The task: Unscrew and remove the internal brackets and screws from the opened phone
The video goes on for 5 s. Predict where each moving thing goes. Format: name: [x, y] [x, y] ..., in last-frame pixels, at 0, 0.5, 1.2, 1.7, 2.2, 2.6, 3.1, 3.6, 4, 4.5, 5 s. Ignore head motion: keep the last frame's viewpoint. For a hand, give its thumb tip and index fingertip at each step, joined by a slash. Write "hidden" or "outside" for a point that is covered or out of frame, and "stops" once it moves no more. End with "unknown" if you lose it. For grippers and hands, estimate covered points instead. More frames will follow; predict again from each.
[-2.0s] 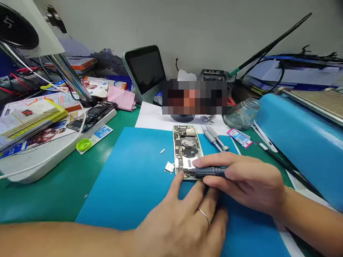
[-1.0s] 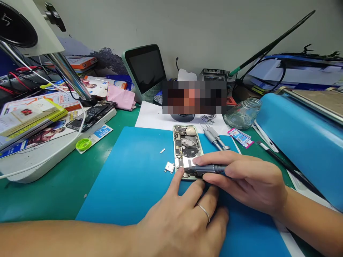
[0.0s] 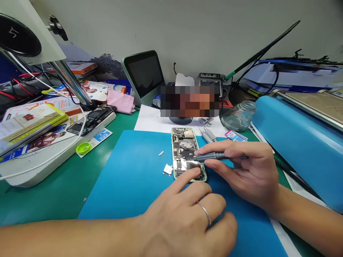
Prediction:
gray precision screwdriver: [217, 156] [245, 138] [230, 137] [221, 138] [220, 137] [222, 137] [220, 137] [218, 133] [224, 132] [224, 133] [221, 134]
left hand: [225, 225]/[225, 219] [197, 147]/[186, 142] [194, 161]/[189, 150] [194, 158]/[190, 153] [194, 158]/[188, 154] [192, 157]/[186, 153] [194, 158]/[188, 154] [192, 154]/[187, 151] stops
right hand: [204, 161]/[225, 163] [224, 140]/[248, 115] [224, 131]/[220, 115] [218, 130]/[216, 115] [218, 130]/[215, 116] [218, 130]/[216, 115] [218, 130]/[224, 108] [213, 135]/[232, 102] [215, 133]/[233, 115] [215, 133]/[233, 115] [213, 133]/[231, 114]

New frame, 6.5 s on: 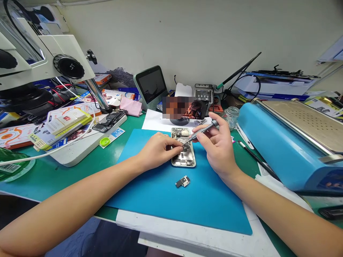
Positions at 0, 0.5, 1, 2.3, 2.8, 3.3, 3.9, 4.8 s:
gray precision screwdriver: [201, 132] [200, 132] [201, 133] [192, 142] [187, 145] [183, 148] [191, 144] [193, 147]
right hand: [198, 132]/[207, 114] [197, 132]/[206, 114] [197, 135]/[207, 115] [186, 147]/[188, 126] [189, 146]/[185, 124] [187, 146]/[180, 127] [190, 141]/[189, 125] [189, 144]/[187, 131]

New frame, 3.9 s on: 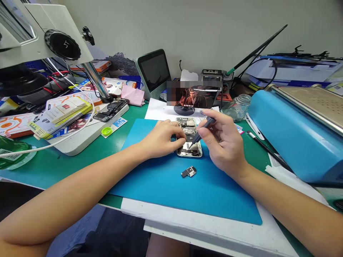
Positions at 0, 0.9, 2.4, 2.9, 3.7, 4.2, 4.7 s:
gray precision screwdriver: [201, 132] [202, 135] [208, 126] [210, 125] [210, 121] stops
right hand: [200, 129]/[200, 111] [199, 132]/[197, 118] [206, 124]/[207, 109] [212, 119]/[215, 107] [208, 120]/[220, 104] stops

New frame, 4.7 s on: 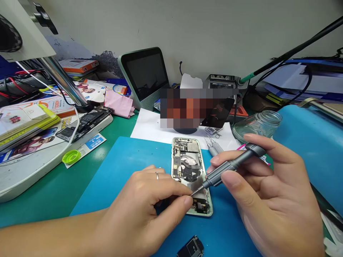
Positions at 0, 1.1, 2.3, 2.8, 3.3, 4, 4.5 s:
left hand: [188, 193]/[195, 205] [187, 196]/[192, 208] [182, 196]/[191, 206] [181, 199]/[191, 209] [183, 197]/[193, 208] [184, 201]/[192, 211] [182, 198]/[190, 208]
right hand: [222, 163]/[246, 136] [221, 164]/[244, 137] [218, 166]/[240, 139] [217, 165]/[240, 139] [213, 167]/[239, 139] [216, 171]/[242, 143] [218, 165]/[245, 140]

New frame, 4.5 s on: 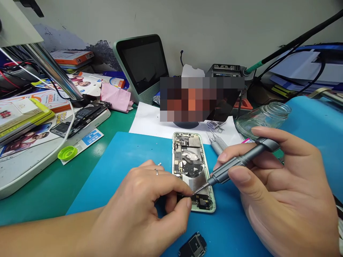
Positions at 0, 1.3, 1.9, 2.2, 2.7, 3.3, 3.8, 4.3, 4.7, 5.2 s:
gray precision screwdriver: [235, 164] [230, 166] [230, 166] [230, 166] [231, 165] [236, 181] [226, 188] [223, 186] [218, 190] [215, 192]
left hand: [184, 195]/[193, 206] [186, 196]/[194, 209] [186, 197]/[193, 213] [185, 196]/[196, 214] [184, 194]/[193, 205] [192, 234]/[191, 217] [193, 225]/[191, 203] [195, 222]/[189, 201] [192, 221]/[189, 205] [193, 222]/[188, 202]
right hand: [224, 160]/[256, 132] [218, 161]/[245, 134] [219, 161]/[247, 135] [217, 160]/[242, 134] [223, 162]/[251, 132] [216, 183]/[238, 155] [210, 184]/[218, 173] [204, 187]/[217, 166] [199, 196]/[212, 163] [211, 204]/[224, 170]

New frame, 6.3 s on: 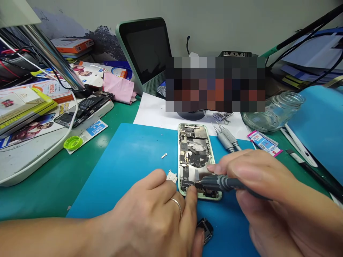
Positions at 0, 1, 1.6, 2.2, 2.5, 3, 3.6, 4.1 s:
gray precision screwdriver: [229, 183] [229, 180] [229, 182] [237, 177] [234, 178] [230, 174] [241, 171] [249, 157]
left hand: [202, 215]/[197, 193] [202, 214]/[196, 193] [201, 219]/[196, 197] [202, 215]/[198, 197] [197, 212]/[198, 206] [187, 189]/[184, 199] [184, 186]/[191, 181] [192, 177]/[195, 183]
right hand: [228, 196]/[234, 167] [222, 192]/[241, 160] [218, 197]/[234, 167] [224, 183]/[255, 151] [221, 186]/[244, 159] [219, 185]/[237, 152] [225, 180]/[256, 143] [239, 160]/[281, 124]

